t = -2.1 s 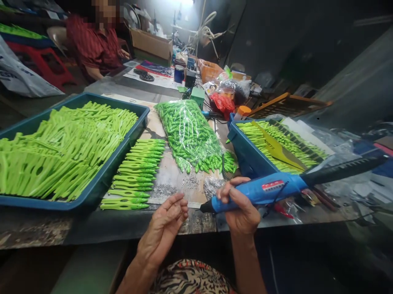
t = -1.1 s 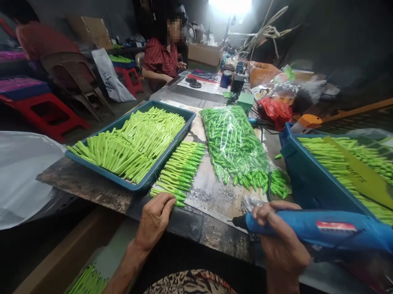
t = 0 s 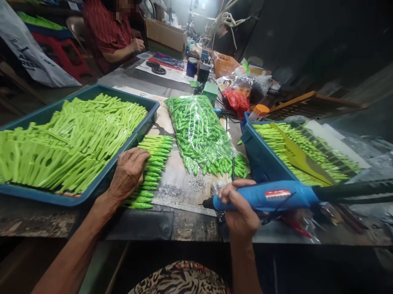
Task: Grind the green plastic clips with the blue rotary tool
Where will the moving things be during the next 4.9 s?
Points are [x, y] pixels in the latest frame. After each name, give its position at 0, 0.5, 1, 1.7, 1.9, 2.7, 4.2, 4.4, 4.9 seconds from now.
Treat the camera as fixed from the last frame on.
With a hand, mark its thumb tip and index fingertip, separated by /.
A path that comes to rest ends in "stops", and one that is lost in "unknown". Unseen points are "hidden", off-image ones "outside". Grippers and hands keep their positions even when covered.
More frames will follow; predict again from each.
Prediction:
blue rotary tool: [269, 197] [253, 185] [260, 187] [276, 200] [278, 202] [305, 216] [297, 222] [291, 227] [246, 232]
green plastic clip: hidden [157, 198] [181, 229] [191, 217] [192, 217] [189, 218] [186, 230] [176, 243] [142, 273]
left hand: [145, 163]/[151, 158] [165, 196]/[158, 190] [189, 208]/[189, 216] [196, 201]/[198, 204] [197, 200]/[197, 203] [188, 202]/[194, 204] [194, 219]/[195, 218] [185, 230]/[189, 225] [154, 252]/[153, 253]
right hand: [232, 191]/[238, 183] [224, 178]/[231, 174] [227, 179]/[235, 174] [234, 191]/[242, 183] [235, 192]/[243, 184] [256, 203]/[262, 193] [247, 209]/[253, 198] [242, 214]/[246, 201] [200, 228]/[206, 208]

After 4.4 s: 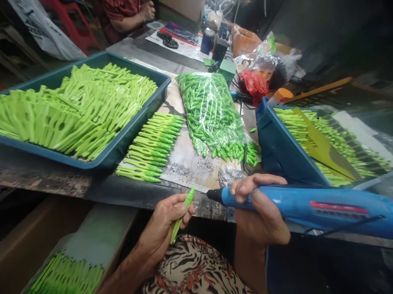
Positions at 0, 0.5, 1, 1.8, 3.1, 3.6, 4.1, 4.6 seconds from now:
blue rotary tool: [316, 208] [270, 206] [245, 204] [215, 203] [202, 202] [199, 194] [192, 187] [236, 208]
green plastic clip: [182, 215] [149, 236] [153, 232] [156, 226] [159, 220] stops
left hand: [191, 204]/[195, 201] [161, 220]/[160, 221] [163, 217]/[161, 220] [165, 210]/[162, 219] [168, 210]/[165, 217] [168, 212]/[164, 217] [164, 211]/[163, 218] [164, 213]/[166, 221]
right hand: [256, 193]/[264, 180] [213, 200]/[221, 182] [191, 202]/[198, 184] [167, 205]/[176, 187] [155, 204]/[164, 188] [153, 199]/[167, 184] [142, 198]/[157, 187] [181, 209]/[188, 191]

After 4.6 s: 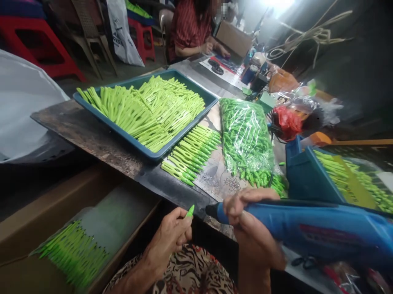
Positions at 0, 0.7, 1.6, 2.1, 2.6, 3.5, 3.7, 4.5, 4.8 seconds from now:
blue rotary tool: [310, 228] [322, 239] [345, 235] [328, 221] [315, 210] [386, 244] [390, 247] [392, 249] [389, 246]
pair of green plastic clips: hidden hidden hidden hidden [219, 154] [223, 212] stops
left hand: [194, 215]/[192, 223] [195, 156]/[195, 160] [199, 150]/[201, 154] [199, 143]/[206, 145] [230, 156]/[227, 155] [234, 200]/[232, 200] [235, 198]/[236, 200] [233, 199]/[234, 201] [232, 199]/[233, 201]
right hand: [241, 214]/[251, 201] [262, 220]/[268, 210] [288, 207]/[297, 203] unknown

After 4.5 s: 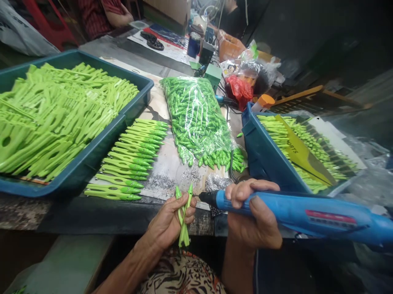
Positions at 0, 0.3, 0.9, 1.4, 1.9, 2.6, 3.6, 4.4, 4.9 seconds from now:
blue rotary tool: [310, 216] [308, 214] [307, 210] [321, 215] [323, 215] [319, 212] [297, 212] [253, 239] [242, 247]
pair of green plastic clips: [184, 215] [184, 215] [183, 214] [182, 214] [183, 213] [179, 215] [167, 217] [139, 249] [131, 262]
left hand: [192, 195]/[191, 199] [191, 196]/[190, 199] [188, 195]/[190, 201] [187, 198]/[188, 201] [191, 198]/[189, 202] [193, 204]/[191, 205] [180, 205]/[175, 203] [153, 226]/[148, 229] [145, 241]/[145, 238]
right hand: [255, 201]/[262, 187] [254, 199]/[261, 188] [254, 199]/[258, 186] [267, 205]/[272, 189] [269, 202]/[272, 187] [271, 200]/[274, 187] [251, 203]/[253, 184] [202, 232]/[207, 205] [185, 237]/[190, 214]

